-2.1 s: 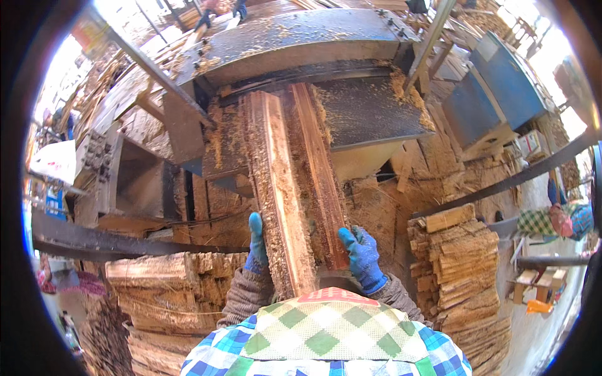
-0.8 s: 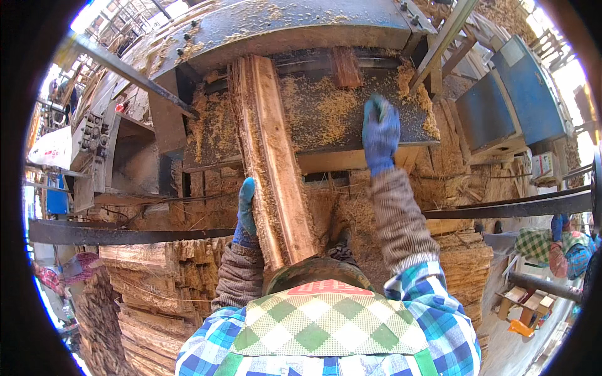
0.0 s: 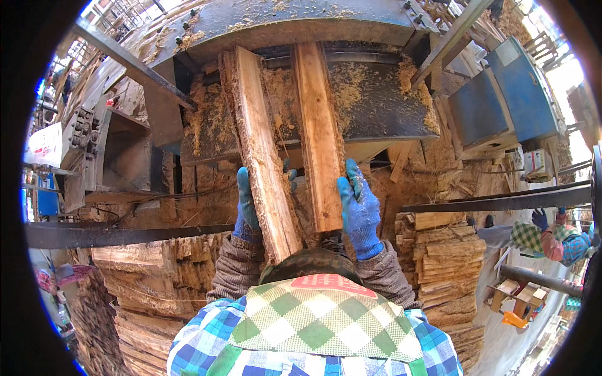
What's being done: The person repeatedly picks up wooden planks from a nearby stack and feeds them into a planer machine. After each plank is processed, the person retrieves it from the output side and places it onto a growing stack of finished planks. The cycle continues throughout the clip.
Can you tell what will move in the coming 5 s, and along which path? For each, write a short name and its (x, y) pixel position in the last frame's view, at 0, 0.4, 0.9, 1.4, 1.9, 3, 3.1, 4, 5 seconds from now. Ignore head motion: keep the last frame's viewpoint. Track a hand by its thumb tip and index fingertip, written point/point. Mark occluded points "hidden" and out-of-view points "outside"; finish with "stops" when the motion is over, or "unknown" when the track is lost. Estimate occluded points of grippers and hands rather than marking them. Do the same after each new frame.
bundle of bark-edged wooden planks: (259, 155) (258, 152) (263, 139) (263, 151) (259, 149) (281, 148) (280, 147) (285, 4) hidden
light orange wooden plank: (321, 136) (312, 83) hidden hidden hidden hidden hidden hidden hidden
light orange wooden plank: hidden hidden (287, 150) (317, 134) (309, 68) hidden hidden hidden hidden
light orange wooden plank: hidden hidden hidden hidden hidden (340, 122) (338, 107) hidden hidden
left hand: (237, 170)/(273, 157) (233, 177)/(274, 162) (269, 172)/(277, 156) (245, 163)/(267, 157) (255, 175)/(270, 162) (287, 166)/(268, 147) (287, 169)/(268, 147) (247, 239)/(232, 223) (171, 294)/(181, 271)
right hand: (340, 182)/(349, 167) (344, 89)/(352, 84) (295, 223)/(310, 178) (340, 185)/(348, 167) (340, 81)/(347, 78) (363, 157)/(369, 144) (362, 126)/(373, 114) (312, 15)/(303, 21) (158, 286)/(136, 265)

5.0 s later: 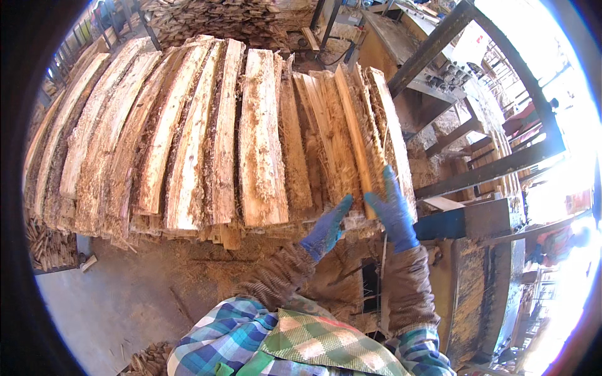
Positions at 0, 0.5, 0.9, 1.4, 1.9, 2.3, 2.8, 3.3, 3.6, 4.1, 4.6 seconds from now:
thick bundle of wooden planks: (346, 141) (346, 201) (351, 224) (342, 233) (389, 308) (452, 327) (447, 307) (447, 310) (446, 314) (452, 314) (451, 307)
narrow wooden plank: hidden hidden hidden hidden hidden hidden hidden (433, 354) (437, 356) (450, 346) (471, 332)
left hand: (345, 200)/(349, 202) (325, 262)/(323, 254) (321, 274)/(322, 265) (335, 274)/(328, 275) (344, 293)/(359, 295) (445, 307)/(447, 302) (444, 290)/(439, 292) (429, 295)/(419, 315) (433, 295)/(424, 315) (444, 293)/(437, 311) (439, 290)/(430, 308)
right hand: (367, 194)/(388, 164) (351, 263)/(378, 234) (369, 282)/(379, 252) (361, 292)/(350, 278) outside/(365, 346) (408, 342)/(403, 322) (401, 343)/(396, 325) (405, 371)/(410, 371) (411, 372)/(416, 371) (429, 363)/(433, 361) (462, 346)/(465, 349)

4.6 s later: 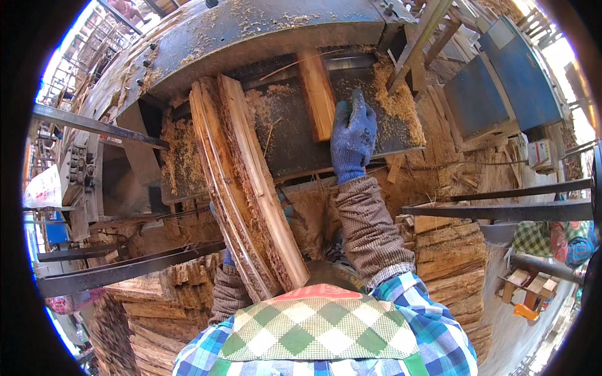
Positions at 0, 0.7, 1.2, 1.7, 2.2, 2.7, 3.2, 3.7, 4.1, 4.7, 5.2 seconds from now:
thick bundle of wooden planks: (243, 188) (245, 197) (249, 188) (240, 186) (248, 193) (256, 185) (250, 184) (244, 204) (244, 211) (254, 188) (253, 184)
light orange wooden plank: hidden (299, 193) (332, 151) (317, 86) hidden hidden hidden hidden hidden hidden hidden
tapered bark-edged plank: hidden hidden hidden (282, 185) (299, 200) (353, 167) (345, 125) (324, 62) hidden hidden hidden
rough brown wooden plank: hidden hidden hidden hidden hidden hidden hidden (271, 180) (310, 188) (345, 131) (324, 62)
left hand: (230, 202)/(268, 190) (228, 207)/(272, 193) (229, 196)/(272, 182) (234, 197)/(270, 183) (239, 196)/(278, 183) (242, 189)/(279, 178) (238, 198)/(270, 187) (212, 219)/(242, 197) (230, 224)/(260, 203) (239, 198)/(266, 180) (235, 199)/(266, 183)
right hand: (346, 109)/(359, 96) (327, 239)/(337, 217) (355, 190)/(360, 174) (349, 96)/(357, 91) (325, 241)/(332, 216) (374, 192)/(377, 172) (368, 133)/(375, 122) (342, 139)/(354, 121) (336, 233)/(345, 209) (374, 148)/(384, 136) (367, 105)/(377, 97)

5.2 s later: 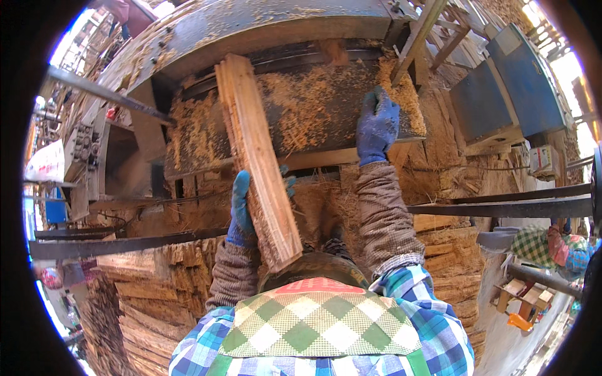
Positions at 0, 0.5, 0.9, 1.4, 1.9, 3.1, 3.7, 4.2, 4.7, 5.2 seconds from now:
thick bundle of wooden planks: (256, 162) (247, 183) (247, 164) (243, 162) (255, 151) (259, 162) (328, 159) (349, 130) (333, 63) hidden
straight-grained wooden plank: hidden (286, 163) (312, 135) (300, 70) hidden hidden hidden hidden hidden hidden
light brown wooden plank: hidden hidden hidden hidden (270, 159) (297, 60) hidden hidden hidden hidden
left hand: (238, 174)/(268, 163) (215, 192)/(263, 175) (223, 171)/(254, 153) (221, 174)/(255, 155) (250, 170)/(254, 153) (255, 174)/(241, 156) (254, 164)/(257, 145) (223, 130)/(203, 120) (222, 132)/(205, 123) (228, 132)/(212, 123)
right hand: (371, 94)/(381, 88) (311, 214)/(318, 193) (333, 177)/(340, 161) (335, 92)/(345, 84) (273, 222)/(286, 172) (344, 91)/(350, 85) (345, 205)/(358, 182) (375, 166)/(379, 155) (367, 97)/(373, 86) (364, 98)/(373, 90)

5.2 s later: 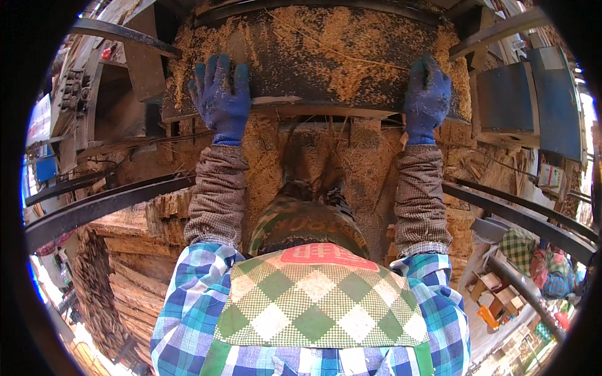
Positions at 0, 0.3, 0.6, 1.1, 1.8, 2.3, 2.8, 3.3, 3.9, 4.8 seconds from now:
bundle of pale bark-edged planks: (122, 224) (122, 224) (122, 224) (122, 224) (122, 224) (145, 234) (220, 261) (248, 189) (245, 163) (265, 114)
pale wooden plank: hidden hidden hidden hidden hidden hidden hidden (285, 144) (395, 139) (375, 48)
left hand: (246, 68)/(226, 56) (261, 70)/(238, 53) (266, 73)/(242, 54) (269, 115)/(241, 90) (222, 253)/(235, 237) (195, 228)/(210, 202) (245, 211)/(267, 196) (210, 180)/(264, 161) (205, 160)/(271, 151) (231, 118)/(267, 105)
right hand: (417, 63)/(427, 57) (427, 64)/(436, 59) (431, 67)/(439, 62) (435, 56)/(442, 53) (176, 196)/(186, 182) (218, 220)/(220, 213) (333, 270)/(332, 221) (300, 208)/(294, 202) (398, 203)/(394, 220) (408, 63)/(424, 60)

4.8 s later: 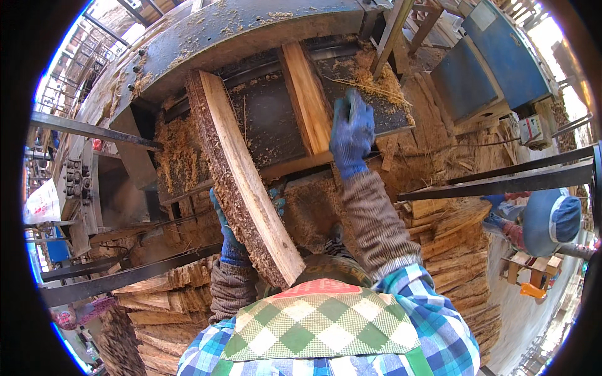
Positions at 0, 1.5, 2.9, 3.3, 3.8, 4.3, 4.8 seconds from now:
bundle of pale bark-edged planks: (240, 183) (222, 187) (221, 186) (220, 187) (217, 191) (235, 191) (234, 183)
wide light wooden plank: hidden hidden (256, 161) (241, 103) hidden hidden hidden
pale bark-edged plank: hidden hidden hidden hidden (228, 186) (279, 169) (269, 118)
left hand: (214, 193)/(242, 175) (207, 211)/(230, 198) (204, 215)/(208, 194) (207, 212)/(235, 194) (216, 203)/(224, 187) (231, 201)/(218, 181) (238, 201)/(221, 184)
right hand: (338, 100)/(352, 90) (273, 124)/(283, 110) (284, 191)/(291, 172) (275, 107)/(283, 96) (239, 201)/(248, 168) (307, 209)/(314, 184) (291, 118)/(302, 106)

